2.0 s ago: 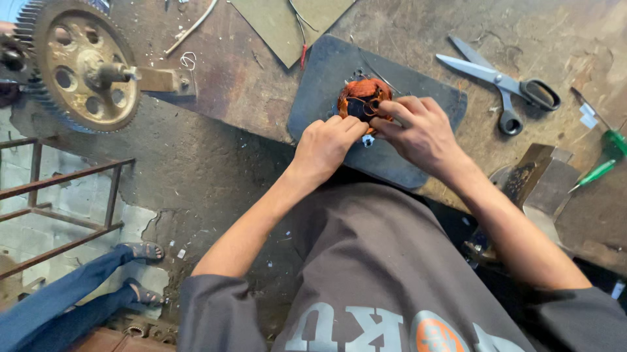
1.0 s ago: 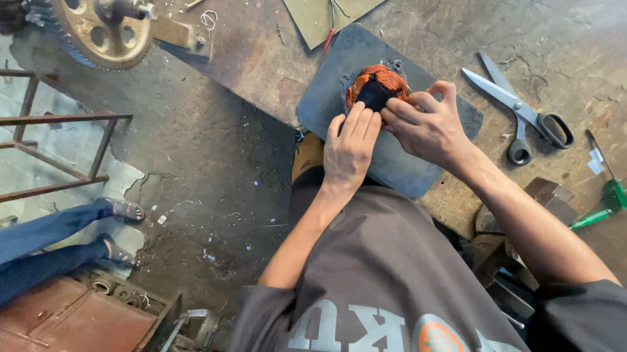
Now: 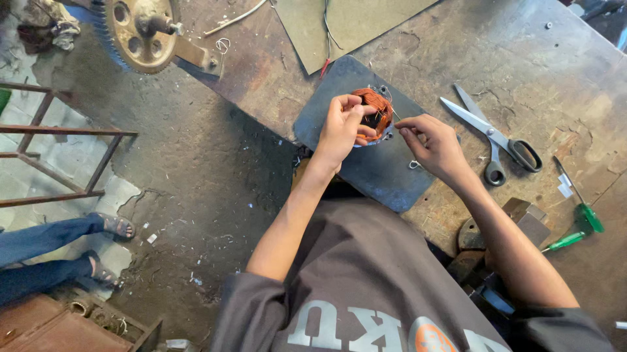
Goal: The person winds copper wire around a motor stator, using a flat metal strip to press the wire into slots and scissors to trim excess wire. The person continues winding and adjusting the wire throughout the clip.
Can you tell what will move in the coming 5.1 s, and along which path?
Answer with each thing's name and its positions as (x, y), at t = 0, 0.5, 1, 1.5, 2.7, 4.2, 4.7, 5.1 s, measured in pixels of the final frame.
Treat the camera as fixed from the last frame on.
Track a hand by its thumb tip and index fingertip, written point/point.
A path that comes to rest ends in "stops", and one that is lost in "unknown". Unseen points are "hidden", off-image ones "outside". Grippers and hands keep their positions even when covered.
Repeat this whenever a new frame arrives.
motor stator with copper windings: (368, 115) (368, 120) (374, 116) (375, 109) (379, 96) (371, 102) (370, 111) (366, 115)
left hand: (360, 105)/(359, 100) (350, 120)/(341, 105) (356, 148)/(362, 128) (359, 133)/(365, 126) (361, 124)/(370, 114) (368, 144)/(373, 110) (374, 139)/(370, 118) (370, 147)/(366, 126)
right hand: (401, 132)/(398, 124) (405, 109)/(394, 101) (375, 160)/(378, 132) (371, 139)/(373, 127) (371, 125)/(373, 111) (389, 140)/(380, 100) (388, 143)/(380, 118) (384, 148)/(378, 126)

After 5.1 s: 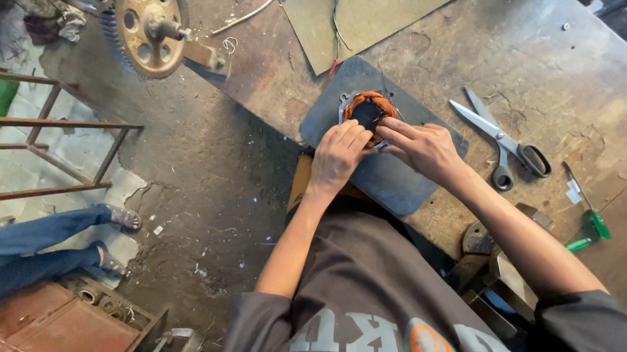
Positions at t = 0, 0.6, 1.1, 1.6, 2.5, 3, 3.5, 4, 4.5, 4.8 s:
motor stator with copper windings: (369, 118) (369, 119) (374, 106) (374, 105) (376, 112) (378, 114) (378, 106) (384, 99) (391, 92) (391, 92)
left hand: (373, 149)/(369, 130) (362, 151)/(366, 135) (369, 135)/(371, 119) (371, 135)/(370, 124) (367, 147)/(378, 135) (352, 146)/(344, 124) (374, 118)/(383, 98) (383, 86)/(384, 60) (382, 33)/(391, 21) outside
right hand: (387, 151)/(381, 129) (381, 154)/(377, 134) (380, 133)/(380, 123) (378, 136)/(378, 121) (383, 143)/(380, 131) (405, 127)/(398, 116) (495, 95)/(496, 83) (404, 111)/(416, 100) (459, 112)/(465, 114) (410, 110)/(411, 110)

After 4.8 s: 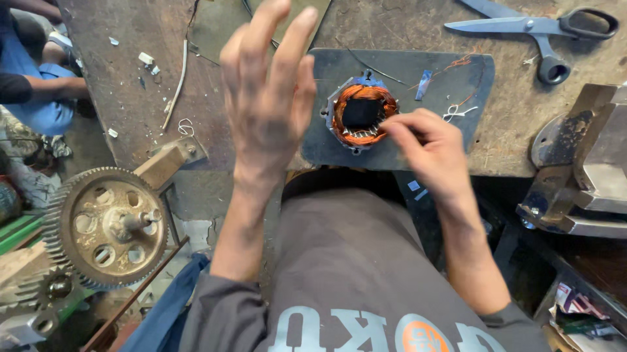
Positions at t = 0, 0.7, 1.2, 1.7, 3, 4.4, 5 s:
motor stator with copper windings: (362, 114) (361, 114) (363, 123) (355, 139) (359, 145) (367, 136) (372, 138)
left hand: (301, 67)/(299, 33) (342, 165)/(356, 135) (347, 153)/(359, 139) (334, 160)/(314, 134) (346, 150)/(335, 133) (357, 131)/(350, 107) (364, 133)/(363, 114)
right hand: (390, 129)/(391, 125) (360, 177)/(365, 150) (367, 154)/(366, 139) (364, 157)/(344, 135) (350, 141)/(344, 135) (366, 117)/(359, 109) (376, 127)/(370, 116)

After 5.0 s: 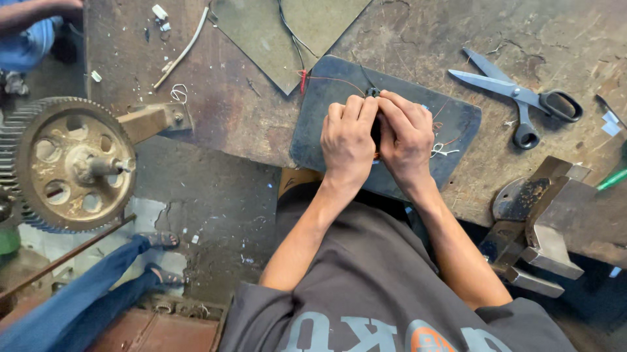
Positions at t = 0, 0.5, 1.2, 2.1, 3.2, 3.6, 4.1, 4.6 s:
motor stator with copper windings: (375, 129) (376, 131) (382, 125) (376, 122) (378, 127) (367, 122) (367, 122) (385, 111)
left hand: (371, 118)/(376, 97) (371, 116)/(368, 103) (375, 108)/(385, 87) (368, 105)/(364, 92) (363, 135)/(374, 113) (394, 177)/(405, 171) (352, 290)/(356, 274) (373, 85)/(367, 60)
right hand: (383, 114)/(382, 100) (381, 111)/(375, 98) (389, 107)/(395, 91) (388, 109)/(391, 91) (423, 157)/(431, 142) (410, 240)/(407, 231) (401, 172)/(408, 162) (444, 170)/(449, 155)

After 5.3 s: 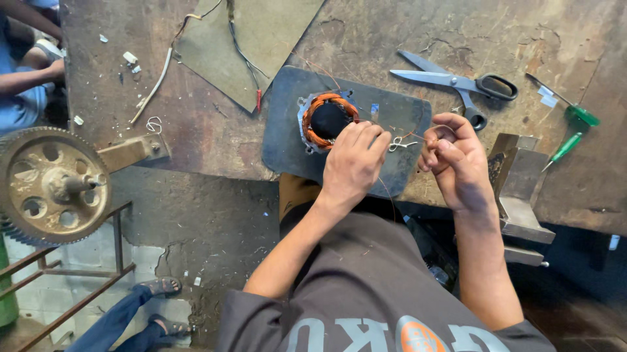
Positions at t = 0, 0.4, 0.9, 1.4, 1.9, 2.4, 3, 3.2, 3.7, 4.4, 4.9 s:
left hand: (384, 148)/(390, 131) (417, 147)/(423, 88) (441, 187)/(455, 179) (334, 168)/(334, 153) (333, 93)/(323, 75) (370, 165)/(380, 152) (319, 155)/(323, 127) (356, 145)/(371, 121) (448, 240)/(479, 234) (419, 147)/(422, 131) (413, 141)/(418, 126)
right hand: (446, 144)/(442, 119) (461, 148)/(456, 120) (552, 157)/(555, 154) (355, 133)/(357, 123) (376, 164)/(378, 157) (469, 128)/(461, 108) (437, 144)/(426, 134) (491, 179)/(482, 158) (413, 137)/(410, 92) (448, 156)/(450, 149) (422, 138)/(425, 127)

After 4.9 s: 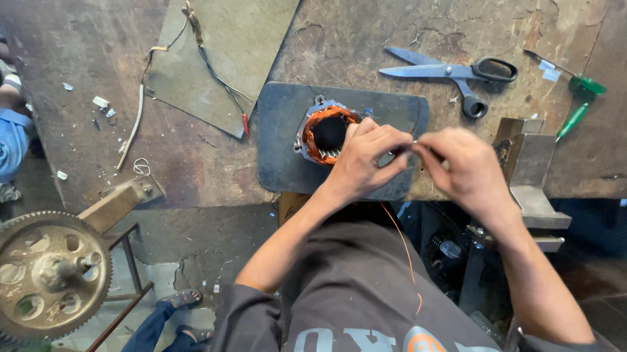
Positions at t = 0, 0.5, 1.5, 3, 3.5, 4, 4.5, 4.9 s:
left hand: (407, 161)/(411, 146) (408, 211)/(421, 202) (346, 170)/(359, 162) (349, 205)/(366, 191) (336, 187)/(349, 176) (290, 156)/(286, 150) (253, 124)/(250, 108) (326, 206)/(321, 191)
right hand: (417, 160)/(418, 149) (486, 171)/(478, 152) (444, 216)/(458, 188) (469, 231)/(470, 211) (382, 190)/(382, 180) (435, 174)/(426, 171) (369, 186)/(362, 163) (354, 191)/(350, 175)

